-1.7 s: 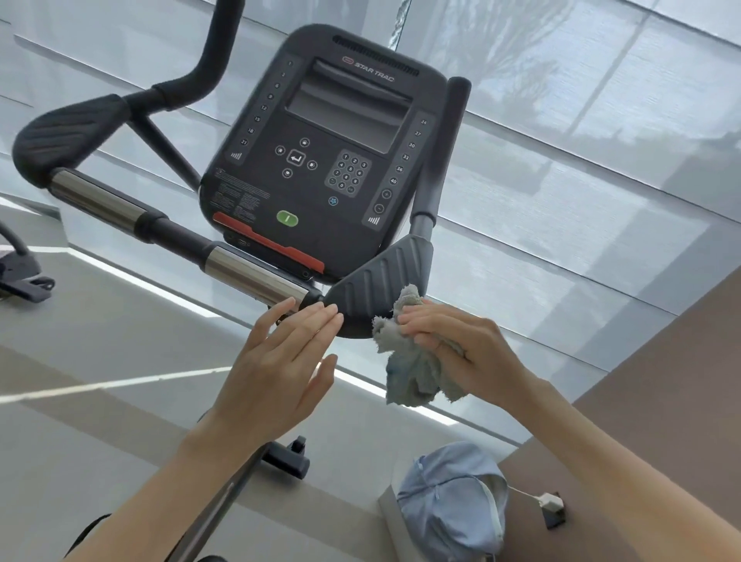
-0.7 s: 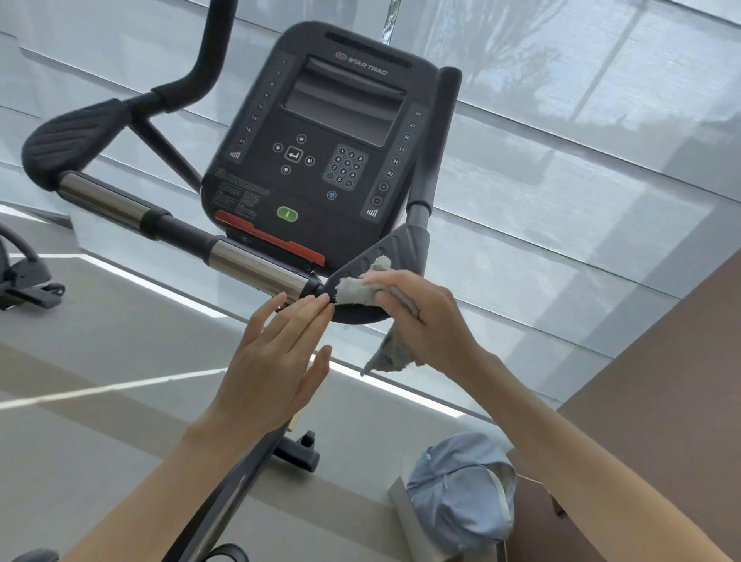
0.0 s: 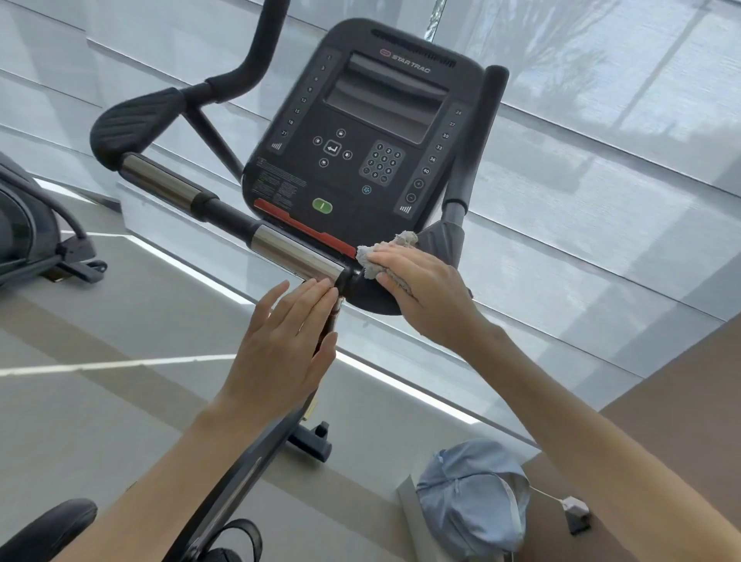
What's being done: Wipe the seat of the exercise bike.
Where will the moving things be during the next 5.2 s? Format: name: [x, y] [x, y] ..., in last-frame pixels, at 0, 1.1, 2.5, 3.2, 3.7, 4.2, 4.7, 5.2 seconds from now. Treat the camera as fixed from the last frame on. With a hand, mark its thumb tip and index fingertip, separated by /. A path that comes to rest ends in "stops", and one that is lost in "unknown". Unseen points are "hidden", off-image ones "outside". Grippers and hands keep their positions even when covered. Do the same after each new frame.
grey-green cleaning cloth: [388, 257] [441, 274] [434, 277] [389, 295] [294, 245] [338, 252] [349, 256] [338, 264]
left hand: [337, 326]/[333, 289] [356, 339]/[360, 293] [297, 297]/[297, 253] [244, 274]/[246, 233] [221, 261]/[235, 225] [218, 261]/[237, 225] [205, 259]/[226, 220] [209, 271]/[228, 223]
right hand: [381, 271]/[369, 258] [456, 259]/[453, 239] [411, 221]/[404, 227] [338, 241]/[347, 260] [248, 200]/[241, 206] [297, 266]/[303, 236] [288, 267]/[288, 232] [258, 275]/[267, 224]

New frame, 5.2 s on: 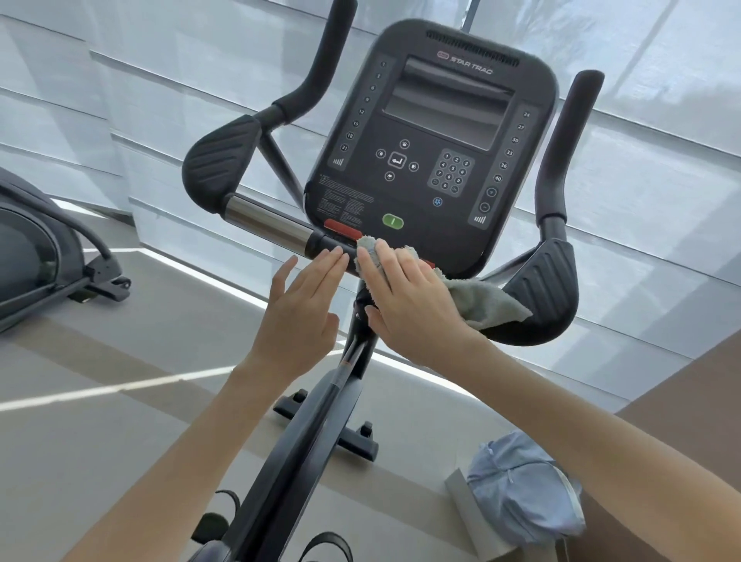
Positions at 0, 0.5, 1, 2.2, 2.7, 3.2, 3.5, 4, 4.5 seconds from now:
grey-green cleaning cloth: [461, 295] [453, 312] [409, 304] [365, 295] [371, 288] [461, 315] [410, 313] [365, 282] [441, 316]
left hand: [326, 310]/[340, 260] [325, 312]/[341, 261] [327, 313]/[341, 263] [292, 281]/[300, 239] [286, 283]/[298, 240] [311, 301]/[322, 249] [310, 294]/[320, 249] [291, 290]/[299, 242] [327, 311]/[336, 262]
right hand: [378, 311]/[379, 257] [451, 342]/[427, 258] [368, 288]/[376, 252] [314, 264]/[330, 234] [334, 285]/[349, 251] [451, 334]/[456, 285] [382, 302]/[390, 258] [311, 252]/[322, 251] [407, 317]/[422, 275]

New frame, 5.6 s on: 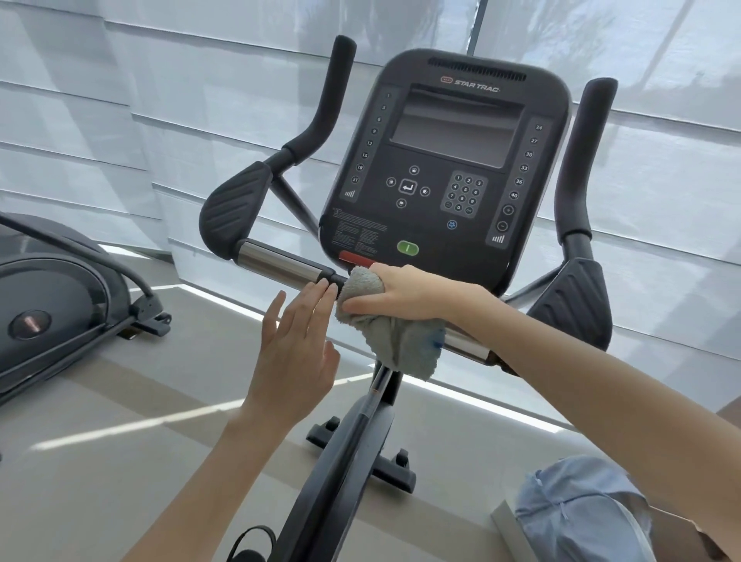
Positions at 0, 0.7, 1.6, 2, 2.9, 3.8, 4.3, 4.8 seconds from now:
grey-green cleaning cloth: [394, 327] [466, 337] [464, 355] [473, 411] outside outside outside outside
left hand: [327, 339]/[329, 287] [354, 360]/[363, 302] [355, 364]/[366, 302] [352, 408]/[355, 344] unknown
right hand: [338, 303]/[358, 288] [476, 354]/[470, 305] [440, 358]/[439, 298] [454, 429]/[443, 361] outside outside outside outside

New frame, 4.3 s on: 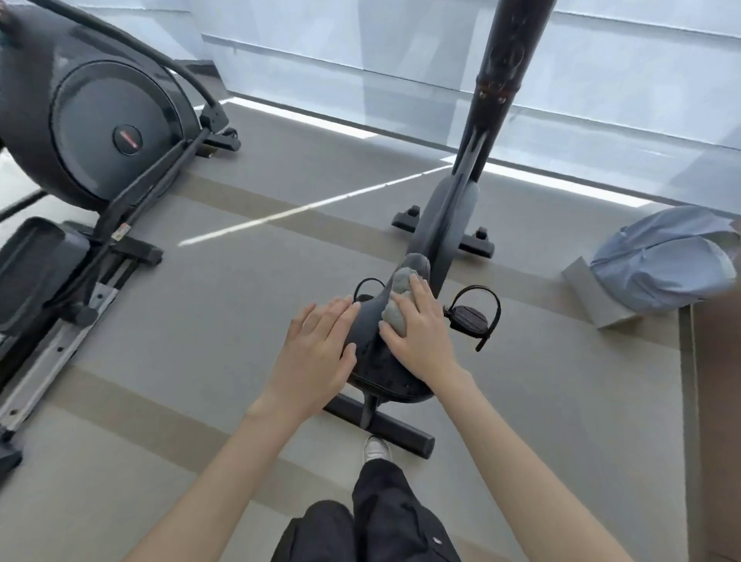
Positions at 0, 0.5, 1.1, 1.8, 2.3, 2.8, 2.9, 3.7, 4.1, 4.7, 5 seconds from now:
grey-green cleaning cloth: [401, 301] [406, 272] [410, 265] [409, 277] [417, 301] [409, 268] [416, 281] [421, 312] [414, 288] [432, 350] [405, 308]
left hand: [349, 341]/[351, 306] [353, 330]/[361, 316] [352, 326]/[363, 314] [355, 329]/[363, 314] [359, 323]/[364, 316] [356, 324]/[364, 317] [358, 323]/[363, 318] [359, 329]/[363, 319] [360, 334]/[363, 319] [361, 342]/[364, 319] [361, 341]/[364, 317]
right hand: [381, 323]/[390, 299] [388, 286]/[398, 260] [389, 274]/[403, 259] [391, 266]/[400, 262] [394, 303]/[417, 280] [397, 259]/[418, 236] [399, 284]/[427, 255] [408, 308]/[430, 279] [401, 287]/[427, 260] [414, 372]/[425, 343] [385, 317]/[394, 289]

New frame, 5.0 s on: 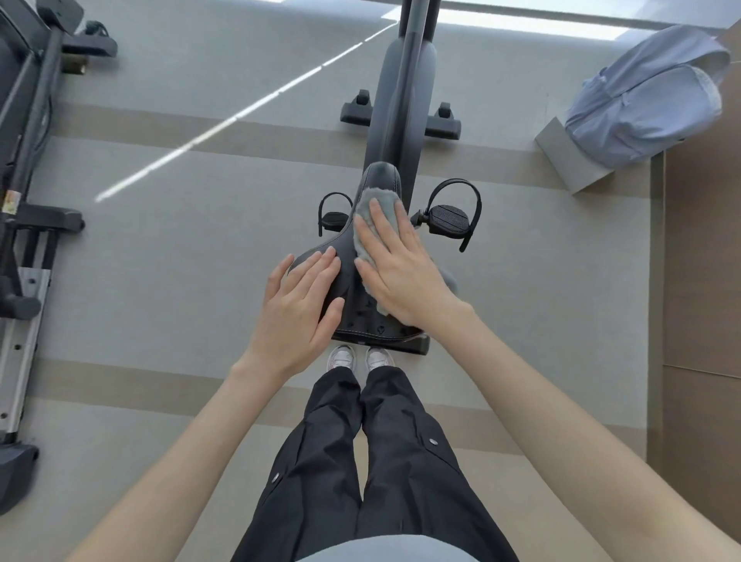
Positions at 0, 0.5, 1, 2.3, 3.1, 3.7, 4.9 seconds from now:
grey-green cleaning cloth: [380, 238] [377, 186] [418, 285] [379, 280] [390, 264] [408, 277] [405, 311]
left hand: [337, 291]/[334, 259] [335, 290]/[333, 261] [325, 293]/[336, 262] [296, 298]/[313, 276] [303, 304]/[315, 277] [303, 295]/[312, 275] [357, 260]/[391, 249]
right hand: [359, 256]/[361, 216] [355, 189]/[372, 150] [421, 277]/[421, 248] [341, 274]/[358, 233] [364, 254]/[376, 213] [379, 263]/[406, 227] [406, 292]/[443, 303]

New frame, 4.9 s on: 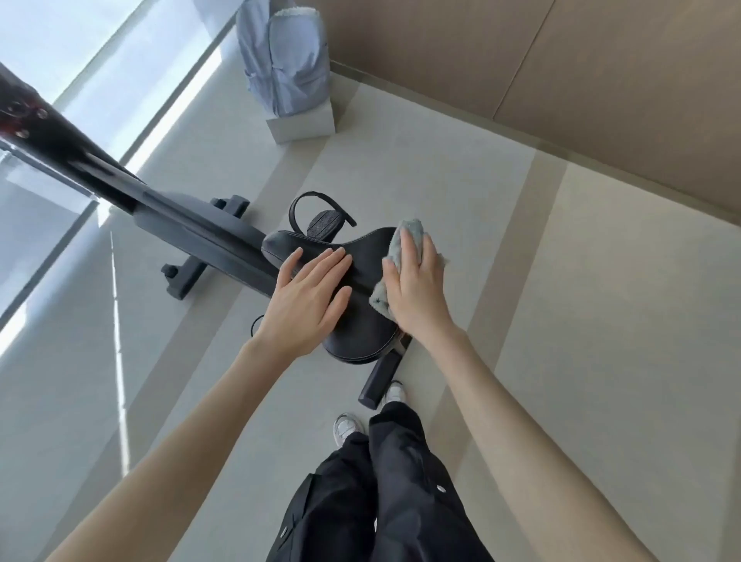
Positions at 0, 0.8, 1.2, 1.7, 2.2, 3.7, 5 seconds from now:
grey-green cleaning cloth: [401, 264] [398, 264] [380, 321] [384, 276] [352, 307] [377, 323] [352, 315]
left hand: [345, 283]/[344, 257] [332, 289]/[344, 261] [302, 281]/[315, 247] [280, 275]/[295, 244] [277, 279]/[293, 244] [295, 294]/[307, 255] [256, 271]/[279, 246]
right hand: [387, 255]/[403, 233] [392, 256]/[412, 238] [351, 334]/[383, 310] [343, 256]/[365, 231] [321, 314]/[329, 276] [354, 332]/[383, 304] [326, 310]/[345, 283]

